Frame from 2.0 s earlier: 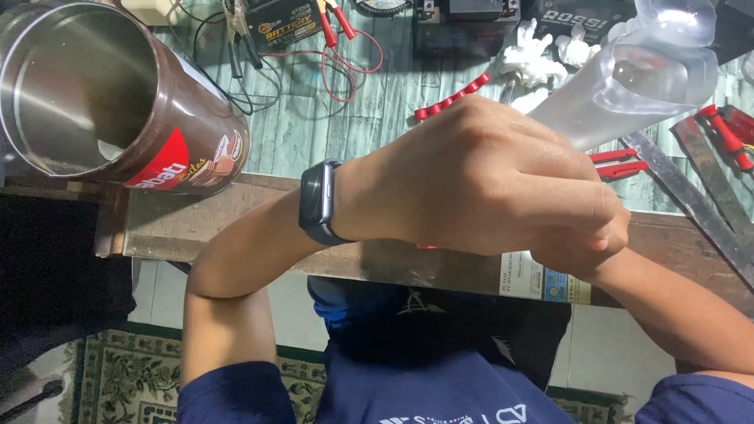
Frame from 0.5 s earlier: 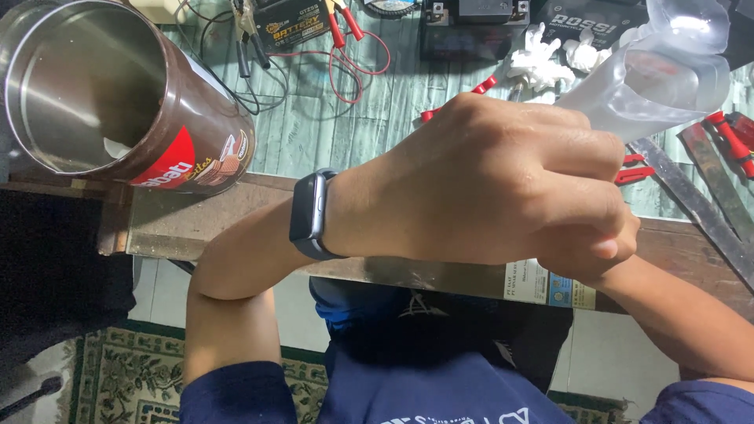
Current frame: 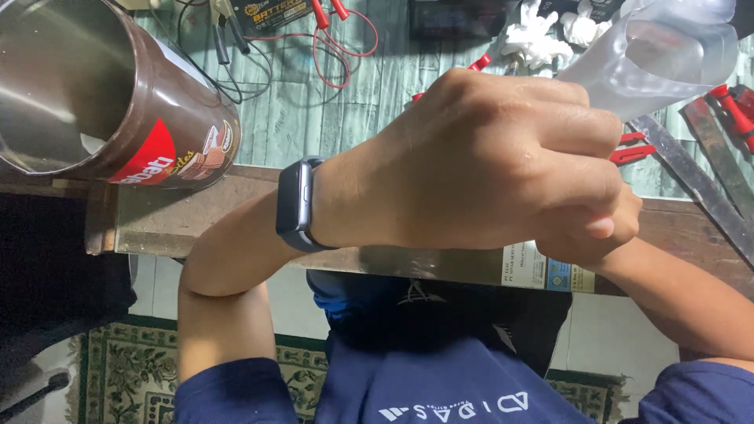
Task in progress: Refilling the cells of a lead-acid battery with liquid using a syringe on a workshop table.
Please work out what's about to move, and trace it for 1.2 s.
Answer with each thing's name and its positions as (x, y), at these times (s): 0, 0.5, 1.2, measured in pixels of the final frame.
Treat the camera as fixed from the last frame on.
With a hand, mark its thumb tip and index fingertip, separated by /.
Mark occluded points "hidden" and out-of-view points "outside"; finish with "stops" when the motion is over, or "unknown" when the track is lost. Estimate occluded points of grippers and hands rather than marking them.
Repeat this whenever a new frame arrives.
left hand: (589, 164)/(570, 200) (604, 182)/(552, 200) (578, 186)/(542, 203)

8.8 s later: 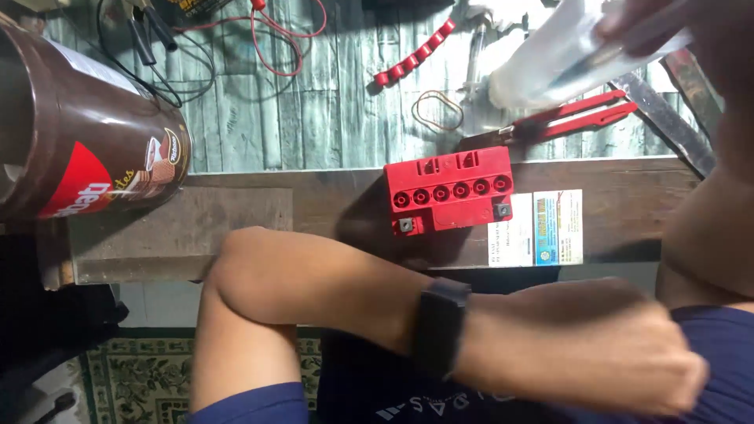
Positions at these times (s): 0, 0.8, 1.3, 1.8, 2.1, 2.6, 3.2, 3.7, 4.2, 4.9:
clear plastic syringe with white plunger: (613, 49) (603, 134) (540, 141) (527, 160) (547, 160) (510, 156) (499, 155) (505, 169) (498, 172) (486, 169)
left hand: (657, 350)/(630, 379) (551, 263)/(564, 253) (539, 251)/(581, 235) (537, 266)/(587, 230) (539, 277)/(588, 239) (537, 262)/(594, 226) (536, 244)/(587, 238) (537, 260)/(592, 230) (536, 261)/(591, 235) (528, 251)/(582, 237)
right hand: (725, 15)/(637, 48) (509, 155)/(505, 157) (530, 164)/(585, 45) (508, 170)/(498, 126) (520, 169)/(508, 138) (501, 164)/(543, 94) (489, 163)/(575, 46) (494, 186)/(563, 120) (485, 190)/(534, 134) (486, 194)/(504, 133)

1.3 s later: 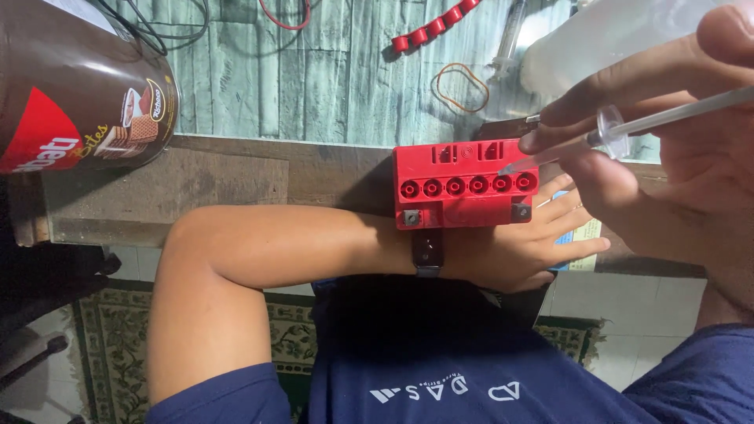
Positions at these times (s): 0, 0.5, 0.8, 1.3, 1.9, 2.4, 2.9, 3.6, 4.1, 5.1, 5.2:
clear plastic syringe with white plunger: (601, 137) (574, 157) (601, 159) (561, 150) (548, 149) (554, 168) (542, 169) (523, 162) (516, 160) (500, 172) (503, 169)
left hand: (553, 252)/(606, 241) (547, 265)/(610, 236) (547, 277)/(609, 245) (549, 262)/(620, 233) (551, 243)/(610, 244) (548, 259)/(617, 236) (547, 261)/(614, 242) (540, 249)/(604, 243) (550, 247)/(608, 239) (559, 343)/(546, 317) (479, 332)/(478, 319)
right hand: (574, 161)/(709, 12) (548, 165)/(545, 111) (565, 166)/(557, 128) (543, 158)/(626, 77) (526, 155)/(706, 11) (529, 183)/(663, 115) (518, 186)/(604, 128) (516, 190)/(555, 121) (515, 185)/(540, 123) (491, 186)/(522, 152) (494, 183)/(530, 147)

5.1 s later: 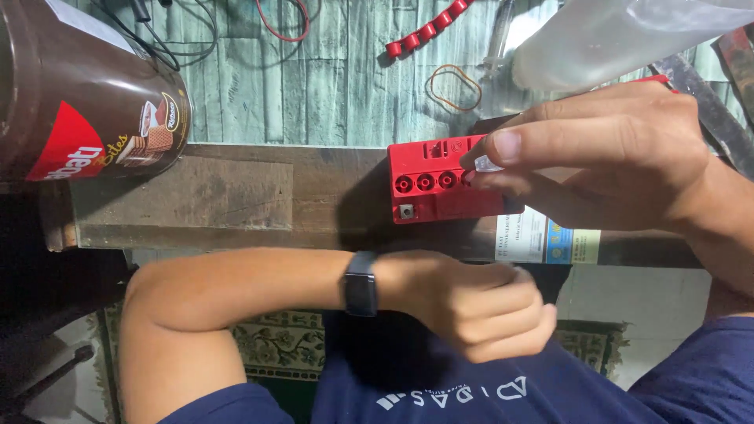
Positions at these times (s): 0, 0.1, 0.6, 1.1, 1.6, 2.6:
clear plastic syringe with white plunger: (485, 165) (488, 162) (532, 152) (543, 186) (546, 194) (540, 191)
left hand: (551, 330)/(540, 305) (472, 320)/(472, 309) (437, 221)/(444, 129) (438, 218)/(440, 126) (438, 219)/(442, 129) (404, 173)/(428, 73)
right hand: (479, 179)/(503, 144) (482, 176)/(511, 138) (516, 169)/(589, 122) (597, 192)/(516, 178) (593, 212)/(523, 189) (531, 194)/(556, 198)

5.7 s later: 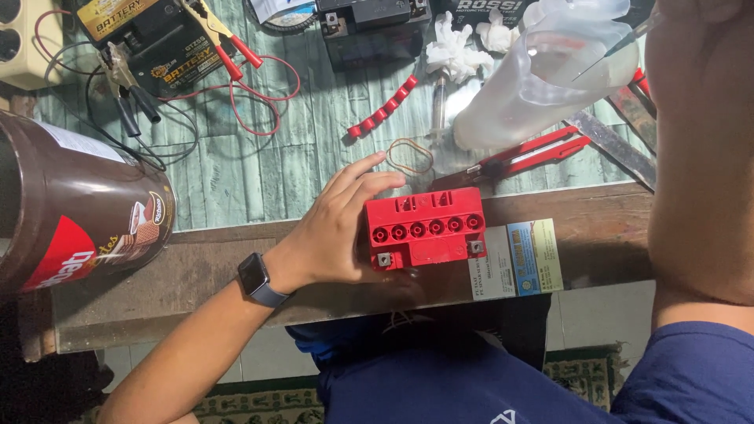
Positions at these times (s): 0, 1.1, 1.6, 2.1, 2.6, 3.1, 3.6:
left hand: (407, 278)/(402, 184) (408, 276)/(405, 185) (406, 273)/(405, 186) (407, 270)/(404, 183) (404, 263)/(405, 184) (409, 277)/(407, 183) (410, 276)/(407, 184)

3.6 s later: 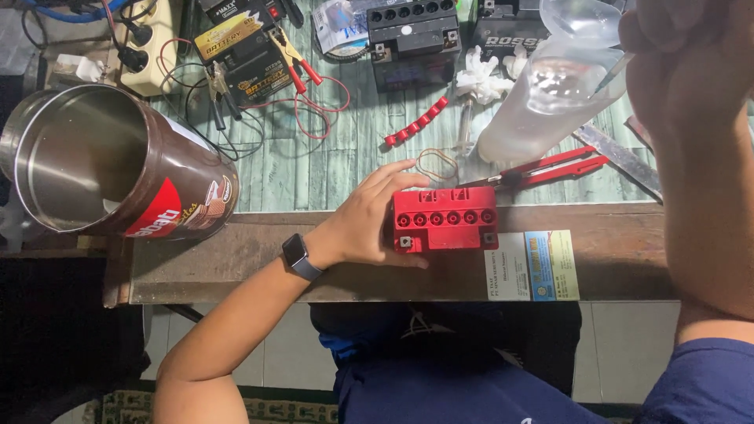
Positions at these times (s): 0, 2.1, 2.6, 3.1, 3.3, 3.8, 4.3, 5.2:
clear plastic syringe with white plunger: (613, 73) hidden hidden (629, 126) (576, 141) (524, 157) (481, 180) (482, 171)
left hand: (426, 267)/(429, 184) (422, 271)/(427, 187) (422, 269)/(428, 186) (426, 268)/(429, 186) (425, 268)/(430, 184) (426, 267)/(429, 185) (412, 283)/(432, 183) (462, 211)/(466, 189)

